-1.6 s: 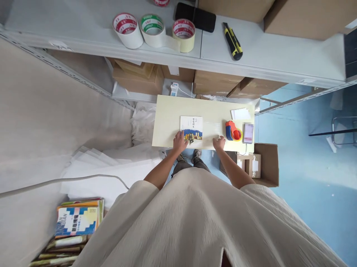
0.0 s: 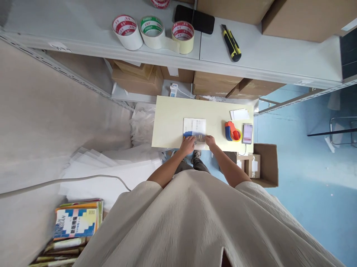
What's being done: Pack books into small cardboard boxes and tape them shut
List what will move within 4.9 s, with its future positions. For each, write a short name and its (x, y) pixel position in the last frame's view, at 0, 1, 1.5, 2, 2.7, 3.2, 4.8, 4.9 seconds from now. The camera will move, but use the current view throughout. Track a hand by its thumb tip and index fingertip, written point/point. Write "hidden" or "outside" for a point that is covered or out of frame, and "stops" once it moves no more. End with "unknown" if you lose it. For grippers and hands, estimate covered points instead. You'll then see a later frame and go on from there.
book in white foam wrap: (195, 131) (175, 131) (172, 133) (173, 132) (169, 110) (173, 112) stops
right hand: (203, 138)/(204, 138) (182, 137)/(184, 137) (182, 138)/(183, 138) (182, 137)/(184, 137) (179, 119)/(180, 118) (180, 128)/(181, 126) (168, 198)/(166, 197) (166, 201)/(165, 199)

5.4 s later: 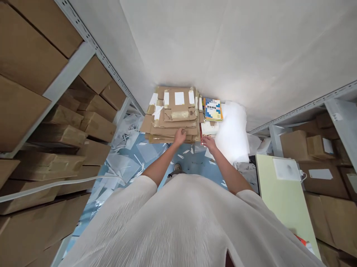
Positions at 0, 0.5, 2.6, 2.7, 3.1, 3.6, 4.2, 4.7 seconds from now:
small cardboard box with white labels: hidden hidden (254, 117) (263, 136) (284, 179) (302, 202) (329, 200) (324, 204)
right hand: (201, 138)/(202, 137) (193, 125)/(195, 127) (277, 148)/(274, 146) (292, 168)/(288, 165) (318, 221)/(310, 212) (338, 251)/(329, 244) outside/(353, 247) outside/(352, 246)

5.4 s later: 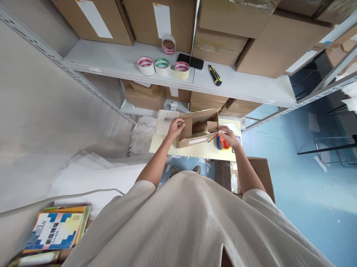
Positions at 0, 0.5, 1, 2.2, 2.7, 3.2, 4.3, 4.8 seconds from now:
small cardboard box with white labels: (199, 129) (201, 131) (203, 136) (198, 142) stops
orange and blue tape dispenser: (223, 142) (223, 142) (223, 142) (222, 140) (222, 140) (223, 128) (213, 135) (211, 133)
left hand: (186, 124)/(183, 123) (183, 117)/(183, 115) (193, 126)/(190, 124) (205, 147)/(205, 137) (206, 148)/(205, 137) (209, 146)/(208, 136) (199, 133)/(197, 129) (186, 132)/(182, 128)
right hand: (218, 131)/(217, 133) (218, 129)/(221, 131) (217, 135)/(222, 123) (219, 145)/(219, 144) (220, 143)/(220, 142) (227, 131)/(227, 132) (217, 145)/(217, 135) (214, 142)/(216, 134)

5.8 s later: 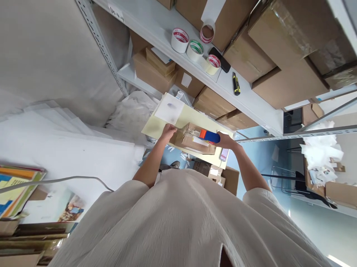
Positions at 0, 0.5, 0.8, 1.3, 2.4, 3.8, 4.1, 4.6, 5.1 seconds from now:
small cardboard box with white labels: (196, 139) (197, 140) (198, 140) (197, 140) (202, 140) (203, 140) (203, 140) (203, 139) (204, 136)
orange and blue tape dispenser: (210, 136) (210, 137) (211, 137) (211, 138) (239, 152) (222, 149) (227, 145) (222, 143) (223, 146)
right hand: (214, 145)/(215, 139) (214, 146)/(216, 139) (214, 146)/(216, 139) (215, 147)/(215, 140) (238, 159)/(238, 153) (220, 154)/(220, 148) (224, 144)/(223, 146) (215, 147)/(215, 146) unknown

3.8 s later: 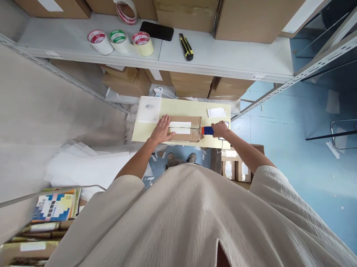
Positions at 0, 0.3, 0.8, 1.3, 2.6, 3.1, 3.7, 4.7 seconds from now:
small cardboard box with white labels: (181, 128) (182, 128) (181, 128) (183, 123) (182, 117) (180, 112) stops
orange and blue tape dispenser: (208, 131) (215, 123) (209, 124) (207, 128) stops
left hand: (175, 133)/(171, 117) (174, 129)/(172, 116) (170, 124)/(173, 117) (167, 113)/(165, 109) (169, 114)/(166, 106) (169, 124)/(168, 120) (164, 111)/(168, 106) (170, 126)/(170, 118)
right hand: (215, 135)/(214, 128) (216, 123)/(218, 125) (207, 129)/(209, 128) unknown

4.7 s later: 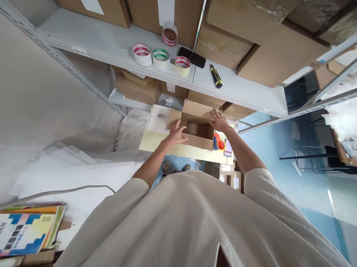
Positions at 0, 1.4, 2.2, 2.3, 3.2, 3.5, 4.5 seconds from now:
book in white foam wrap: (160, 119) (162, 118) (162, 118) (163, 117) (174, 107) (199, 119) (203, 126)
small cardboard box with white labels: (196, 128) (197, 127) (197, 127) (197, 128) (197, 130) (196, 135) (201, 136)
left hand: (187, 139)/(186, 131) (155, 123)/(151, 121) (154, 125)/(149, 119) (155, 124)/(150, 118) (158, 111)/(157, 102) (188, 114)/(190, 108) (198, 118)/(203, 115)
right hand: (207, 121)/(209, 112) (207, 124)/(209, 120) (208, 126)/(211, 120) (208, 126)/(210, 120) (203, 128)/(206, 120) (212, 130)/(214, 120) (210, 139)/(210, 141)

